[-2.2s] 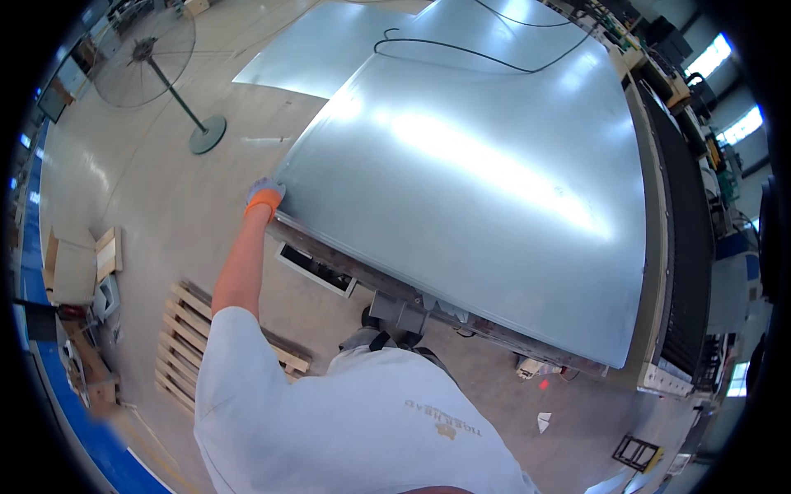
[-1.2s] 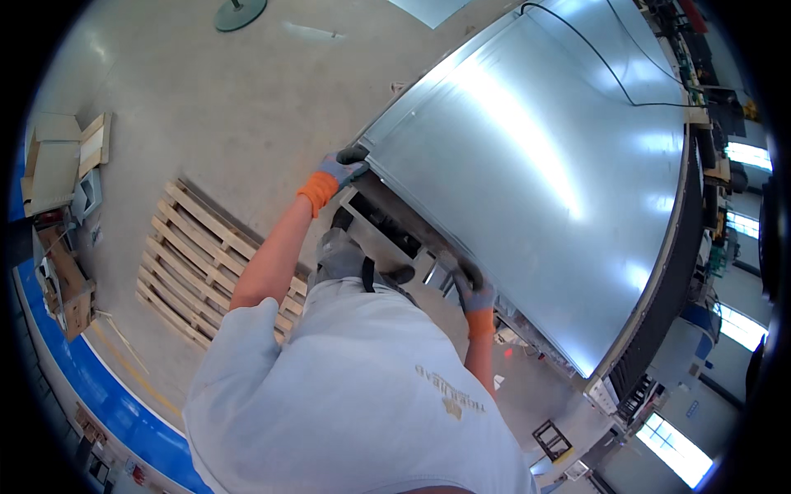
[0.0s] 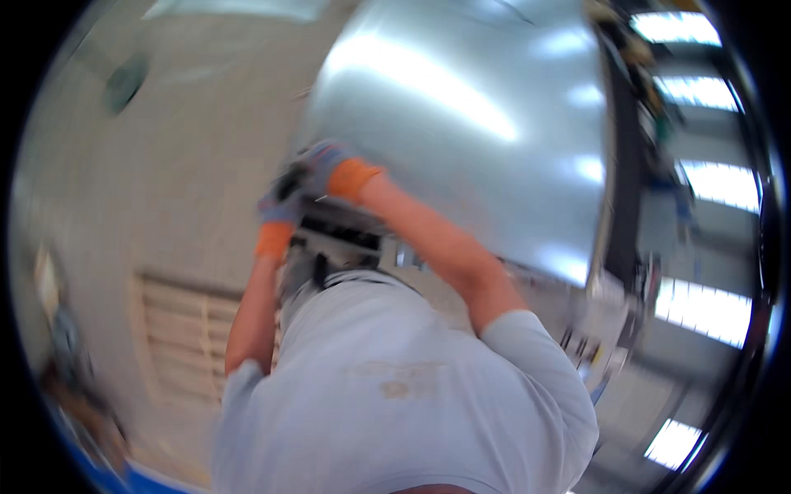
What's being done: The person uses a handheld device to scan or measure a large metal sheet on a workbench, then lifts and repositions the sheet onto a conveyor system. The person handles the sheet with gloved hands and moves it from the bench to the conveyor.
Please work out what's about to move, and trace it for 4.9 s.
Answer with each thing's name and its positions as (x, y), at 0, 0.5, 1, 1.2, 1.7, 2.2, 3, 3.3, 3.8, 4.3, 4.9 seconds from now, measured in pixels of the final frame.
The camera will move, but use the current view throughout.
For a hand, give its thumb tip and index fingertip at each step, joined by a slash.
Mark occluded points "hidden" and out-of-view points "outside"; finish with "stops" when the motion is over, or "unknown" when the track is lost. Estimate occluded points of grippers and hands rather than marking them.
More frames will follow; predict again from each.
large galvanized metal sheet: (463, 93) (501, 116) (499, 109) (499, 109) (499, 109) (499, 109) (608, 221) (612, 219) (619, 220) (620, 205) (609, 211)
left hand: (297, 191)/(292, 176) (288, 171)/(280, 159) (451, 212)/(454, 189) (454, 212)/(456, 190) (448, 196)/(444, 179) (576, 251)/(582, 249) (582, 267)/(580, 267) (583, 268)/(581, 268) (584, 268)/(580, 266) (596, 278)/(596, 276) (564, 264)/(559, 256)
right hand: (309, 180)/(302, 171) (442, 263)/(445, 257) (489, 310)/(487, 307) (509, 324)/(506, 321) (563, 309)/(562, 305) (580, 282)/(579, 278) (583, 278)/(578, 277) (583, 278)/(578, 277) (591, 281)/(583, 281) (579, 275)/(575, 270) (589, 277)/(582, 275)

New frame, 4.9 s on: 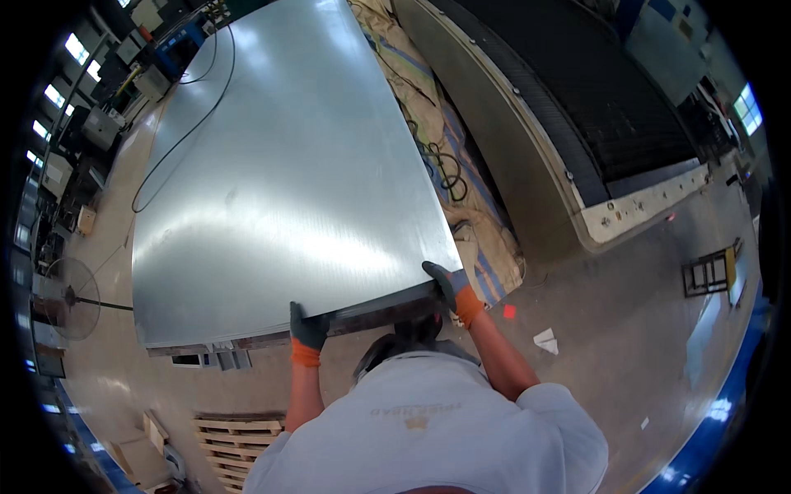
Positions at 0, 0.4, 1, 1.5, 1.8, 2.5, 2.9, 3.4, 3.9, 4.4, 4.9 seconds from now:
large galvanized metal sheet: (278, 173) (282, 200) (279, 146) (308, 137) (319, 143) (314, 167) (287, 137) (330, 126) (410, 102) (390, 99) (420, 102)
left hand: (288, 302)/(305, 290) (263, 294)/(273, 290) (230, 281)/(254, 292) (238, 286)/(250, 292) (245, 286)/(257, 295) (286, 300)/(295, 292) (294, 292)/(302, 280) (341, 291)/(346, 281) (429, 273)/(430, 264) (429, 273)/(430, 265) (414, 270)/(416, 261)
right hand: (424, 267)/(424, 272) (416, 252)/(414, 252) (377, 230)/(401, 202) (378, 246)/(405, 239) (386, 251)/(403, 245) (412, 280)/(411, 274) (427, 263)/(426, 255) (471, 251)/(463, 250) (545, 219)/(535, 227) (540, 197)/(530, 206) (531, 192)/(520, 199)

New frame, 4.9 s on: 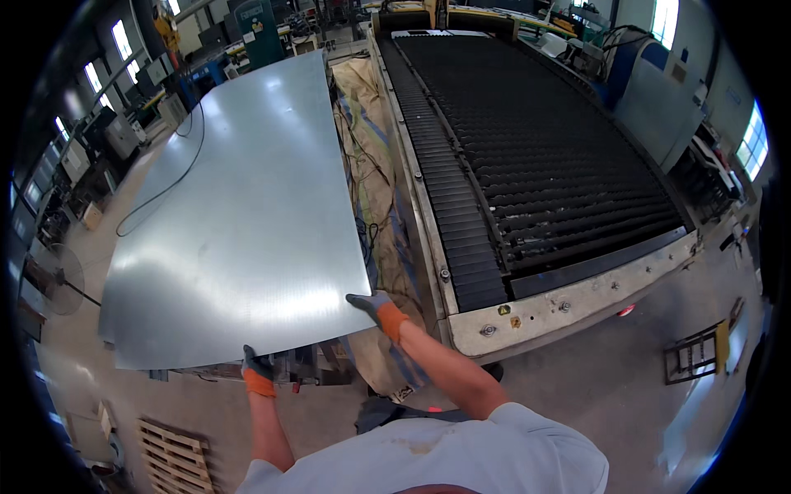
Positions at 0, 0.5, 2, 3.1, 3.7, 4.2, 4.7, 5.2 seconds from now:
large galvanized metal sheet: (253, 204) (350, 203) (417, 202) (521, 227) (585, 202) (627, 230) (653, 223) (667, 227)
left hand: (244, 344)/(255, 338) (338, 355)/(346, 348) (399, 374)/(394, 367) (499, 410)/(491, 395) (582, 372)/(567, 364) (636, 368)/(625, 359) (661, 370)/(649, 361) (684, 346)/(677, 340)
right hand: (351, 296)/(355, 299) (461, 281)/(460, 288) (556, 246)/(550, 248) (616, 256)/(607, 259) (635, 219)/(628, 221) (668, 242)/(660, 243) (681, 230)/(672, 232) (692, 244)/(685, 245)

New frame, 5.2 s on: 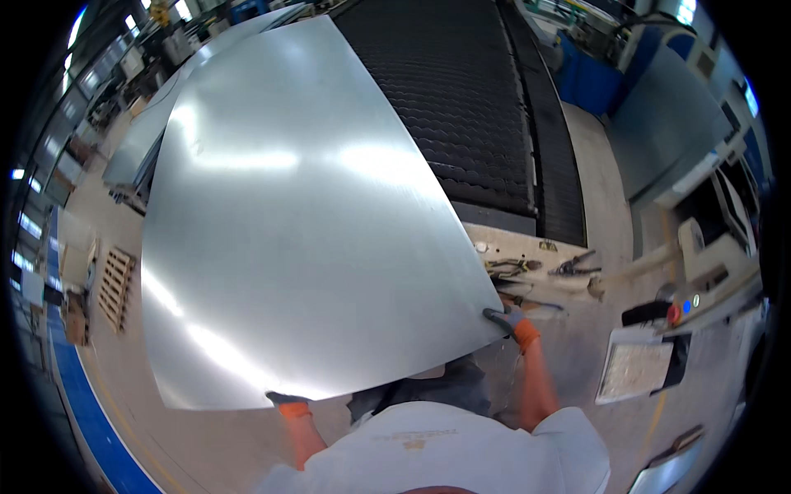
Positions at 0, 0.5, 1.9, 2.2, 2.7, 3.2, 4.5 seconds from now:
large galvanized metal sheet: (290, 179) (300, 217) (336, 251) (345, 252) (282, 285) (248, 286) (158, 285)
left hand: (273, 375)/(280, 360) (252, 405)/(263, 390) (328, 446)/(340, 429) (367, 457)/(377, 439) (339, 471)/(356, 455) (325, 478)/(339, 466) (154, 421)/(160, 411)
right hand: (483, 311)/(489, 306) (470, 343)/(479, 343) (557, 340)/(566, 337) (586, 342)/(594, 340) (576, 376)/(578, 371) (498, 440)/(478, 431) (354, 464)/(342, 448)

